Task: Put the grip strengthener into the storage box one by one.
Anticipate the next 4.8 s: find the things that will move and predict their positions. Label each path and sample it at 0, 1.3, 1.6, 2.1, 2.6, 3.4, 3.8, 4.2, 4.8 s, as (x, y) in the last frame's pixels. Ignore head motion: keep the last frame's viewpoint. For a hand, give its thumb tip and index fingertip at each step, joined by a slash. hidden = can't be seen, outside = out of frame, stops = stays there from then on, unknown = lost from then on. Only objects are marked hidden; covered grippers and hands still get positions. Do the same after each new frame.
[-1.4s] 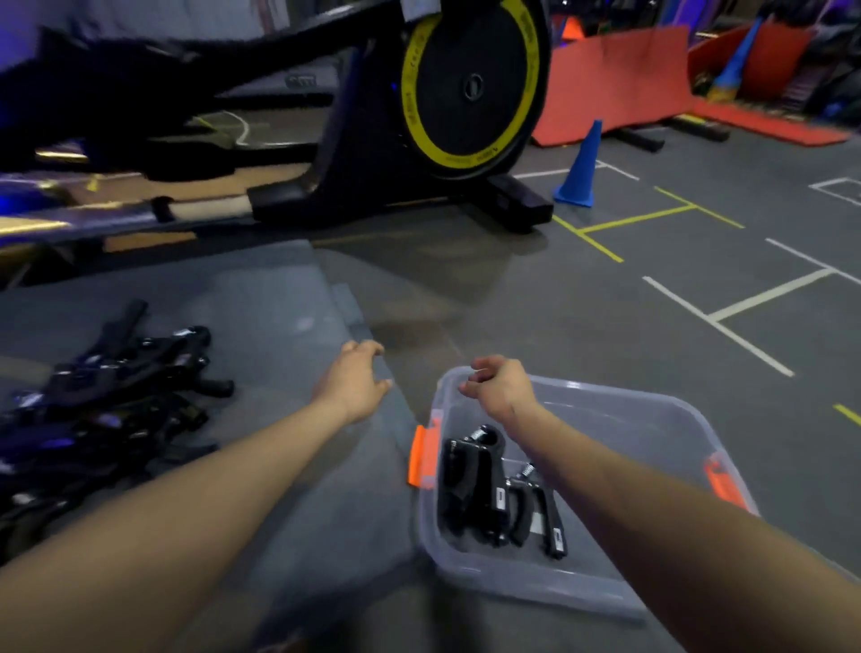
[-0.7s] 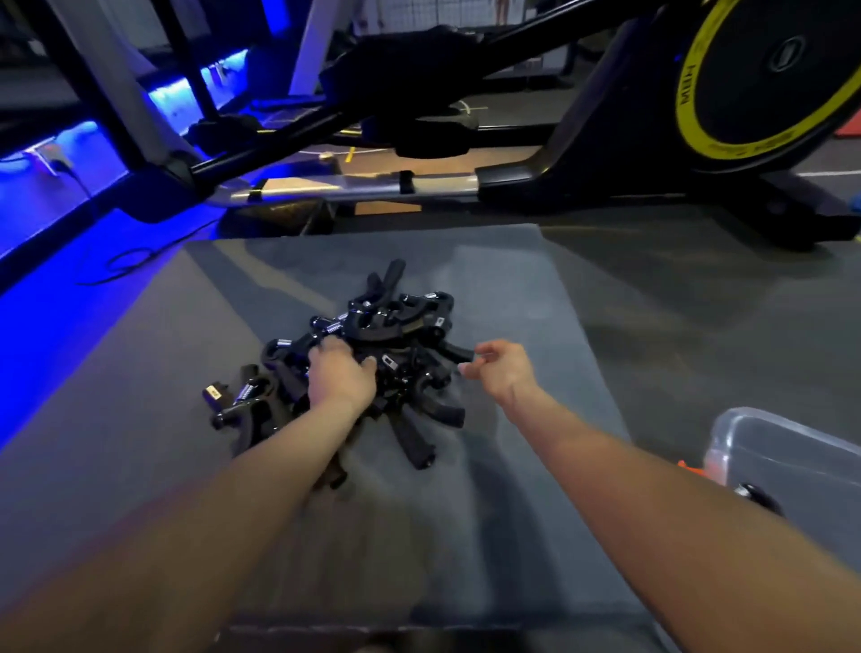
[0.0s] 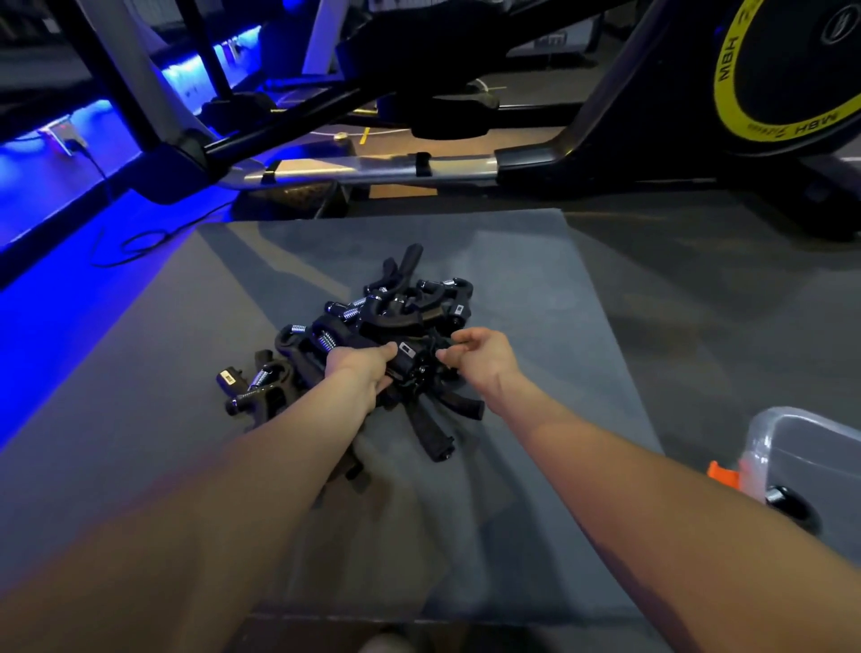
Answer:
black grip strengthener: (387, 353) outside outside outside outside outside outside outside outside
left hand: (399, 347)/(390, 348) (834, 424)/(797, 389) outside outside outside (859, 497)/outside (860, 505)/outside (833, 443)/(827, 387) (485, 390)/(475, 354)
right hand: (435, 356)/(450, 341) outside outside outside outside outside outside outside (554, 395)/(566, 370)

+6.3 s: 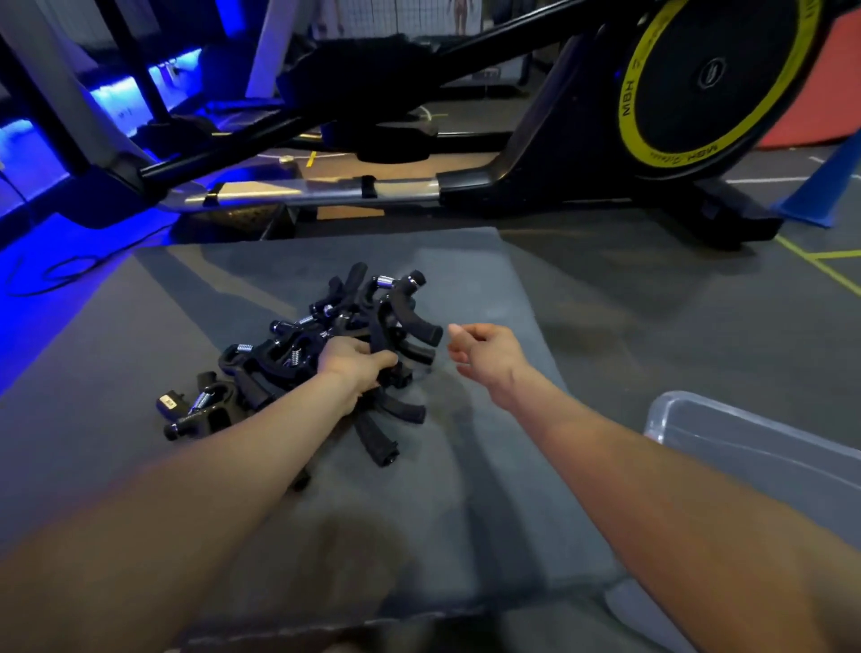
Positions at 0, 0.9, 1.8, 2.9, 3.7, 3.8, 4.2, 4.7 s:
black grip strengthener: (397, 316) (522, 318) (763, 384) (776, 553) (754, 564) (754, 567) (750, 577) (750, 577)
left hand: (397, 355)/(387, 356) (552, 320)/(538, 317) (758, 398)/(736, 390) (731, 458)/(739, 397) (734, 455)/(747, 405) (730, 457)/(741, 405) (713, 442)/(706, 388) (474, 393)/(462, 354)
right hand: (448, 329)/(449, 342) (560, 377)/(545, 349) (823, 449)/(816, 423) (789, 590)/(823, 594) (802, 613)/(790, 590) (803, 603)/(798, 578) (774, 476)/(786, 452) (535, 390)/(550, 366)

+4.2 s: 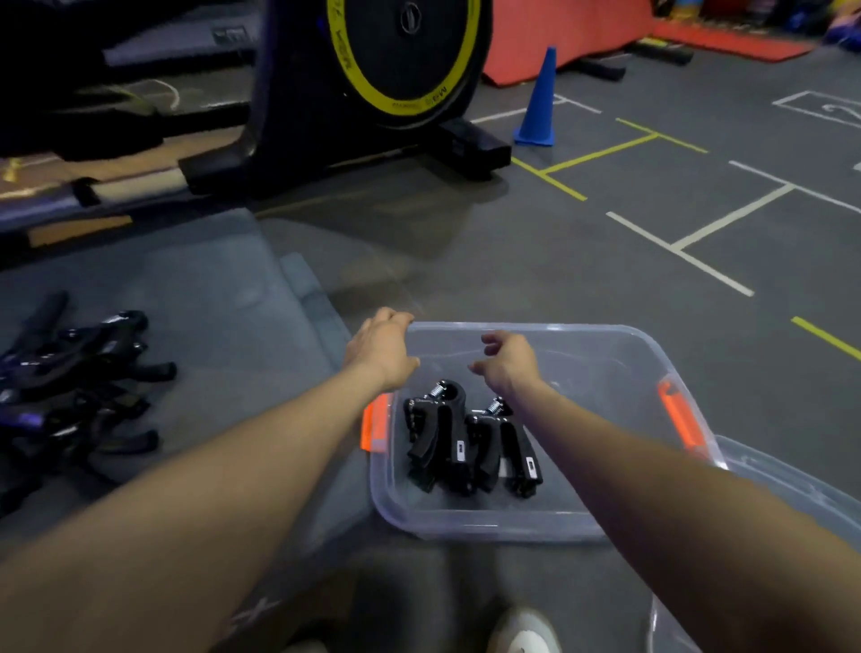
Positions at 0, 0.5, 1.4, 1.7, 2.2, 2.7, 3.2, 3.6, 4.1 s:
black grip strengthener: hidden outside outside outside (100, 315) (370, 283) (511, 339) (509, 397) (507, 427)
left hand: (419, 356)/(410, 311) (171, 398)/(154, 361) (56, 399)/(64, 425) (58, 410)/(54, 416) (179, 363)/(178, 355) (396, 346)/(385, 349) (479, 376)/(481, 353) (454, 363)/(450, 324) (443, 366)/(447, 316)
right hand: (471, 365)/(483, 342) (240, 370)/(263, 340) (120, 421)/(138, 395) (134, 404)/(154, 381) (197, 325)/(216, 322) (374, 306)/(391, 316) (496, 362)/(518, 359) (522, 419)/(528, 412) (521, 448)/(526, 439)

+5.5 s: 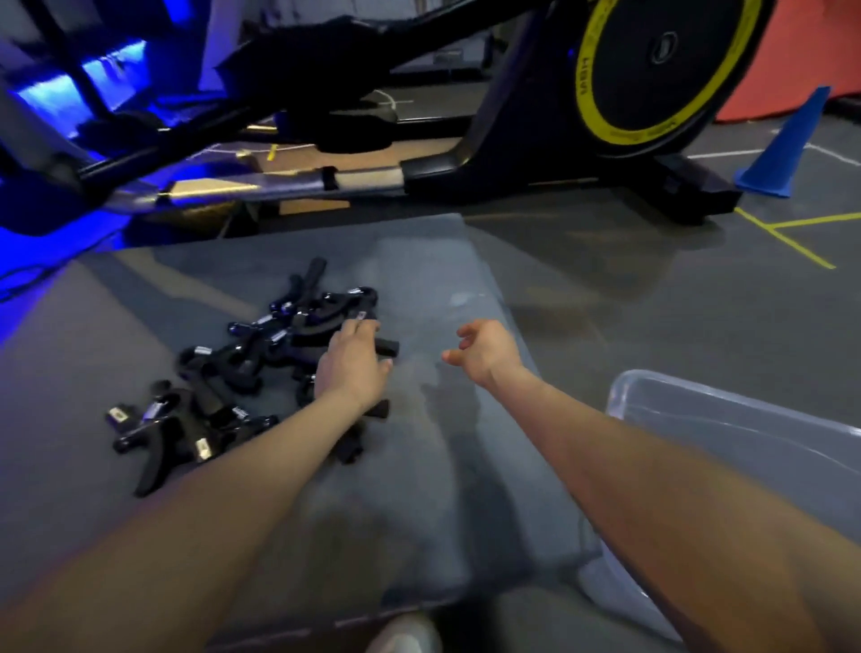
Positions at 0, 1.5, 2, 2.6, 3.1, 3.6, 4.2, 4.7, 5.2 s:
black grip strengthener: (334, 314) (388, 302) (503, 318) (595, 336) (783, 409) (774, 508) (747, 523) (746, 544) (746, 544)
left hand: (387, 358)/(374, 322) (401, 319)/(396, 295) (444, 317)/(461, 287) (589, 371)/(579, 368) (735, 438)/(733, 424) (700, 454)/(701, 403) (683, 430)/(691, 370) (601, 376)/(593, 338) (377, 375)/(362, 350)
right hand: (438, 358)/(457, 338) (416, 312)/(411, 335) (500, 328)/(519, 322) (620, 353)/(619, 324) (784, 445)/(786, 414) (786, 531)/(779, 504) (762, 540)/(754, 518) (658, 408)/(670, 385) (425, 374)/(441, 351)

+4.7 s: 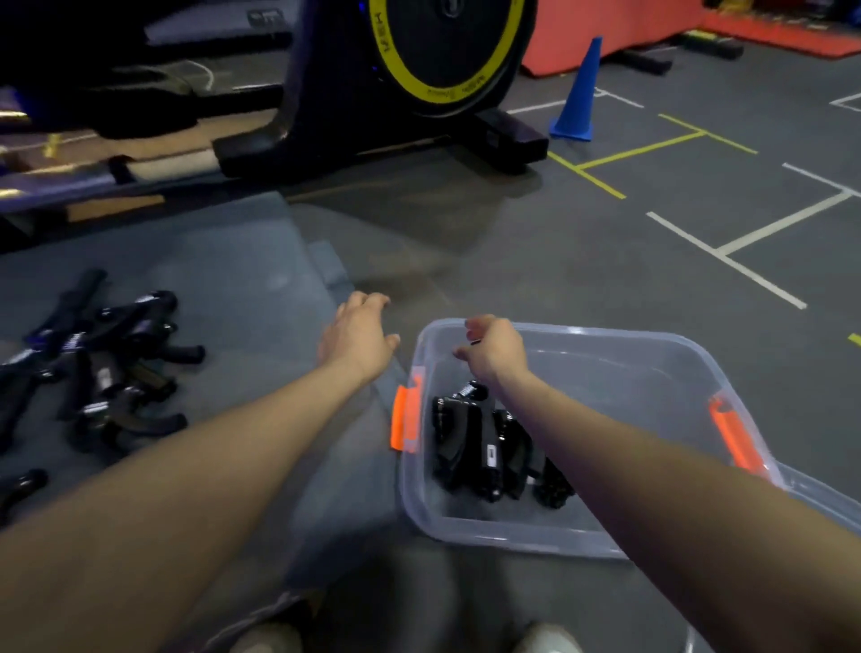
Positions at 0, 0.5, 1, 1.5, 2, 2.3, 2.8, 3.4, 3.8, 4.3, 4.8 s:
black grip strengthener: (121, 424) (121, 424) (121, 424) (89, 442) (148, 362) (182, 323) (343, 298) (505, 331) (515, 381) (465, 422) (473, 427)
left hand: (395, 333)/(386, 298) (148, 389)/(128, 364) (117, 440)/(75, 427) (108, 432)/(80, 454) (132, 347)/(136, 348) (189, 306)/(176, 320) (336, 327)/(334, 318) (494, 365)/(489, 347) (473, 392)/(470, 367) (427, 387)/(413, 348) (409, 378)/(395, 345)
right hand: (451, 351)/(465, 327) (210, 374)/(235, 345) (159, 421)/(176, 395) (148, 432)/(150, 422) (200, 358)/(207, 338) (235, 366)/(228, 333) (368, 323)/(358, 309) (524, 373)/(524, 323) (536, 418)/(533, 377) (485, 445)/(488, 414) (461, 381)/(470, 352)

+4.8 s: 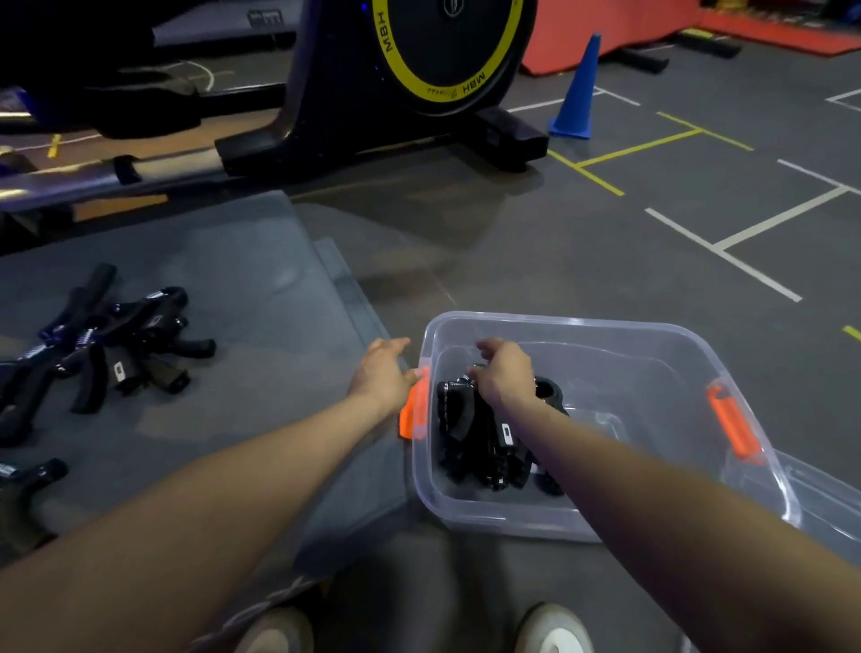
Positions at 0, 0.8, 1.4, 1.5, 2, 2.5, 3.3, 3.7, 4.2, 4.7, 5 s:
black grip strengthener: (118, 350) (118, 350) (141, 318) (142, 316) (226, 261) (464, 290) (540, 410) (540, 416) hidden hidden hidden
left hand: (419, 368)/(404, 337) (134, 359)/(101, 348) (122, 335)/(102, 322) (122, 337)/(105, 327) (196, 270)/(197, 252) (440, 312)/(429, 281) (463, 397)/(434, 342) (463, 394)/(436, 341) (335, 369)/(314, 342) (169, 367)/(145, 351) (150, 364)/(120, 356)
right hand: (469, 371)/(477, 343) (201, 357)/(221, 326) (182, 347)/(201, 324) (186, 344)/(204, 323) (268, 275)/(281, 279) (457, 309)/(492, 303) (563, 426)/(565, 416) (559, 417)/(557, 401) (361, 340)/(376, 315) (208, 353)/(231, 330) (216, 359)/(236, 339)

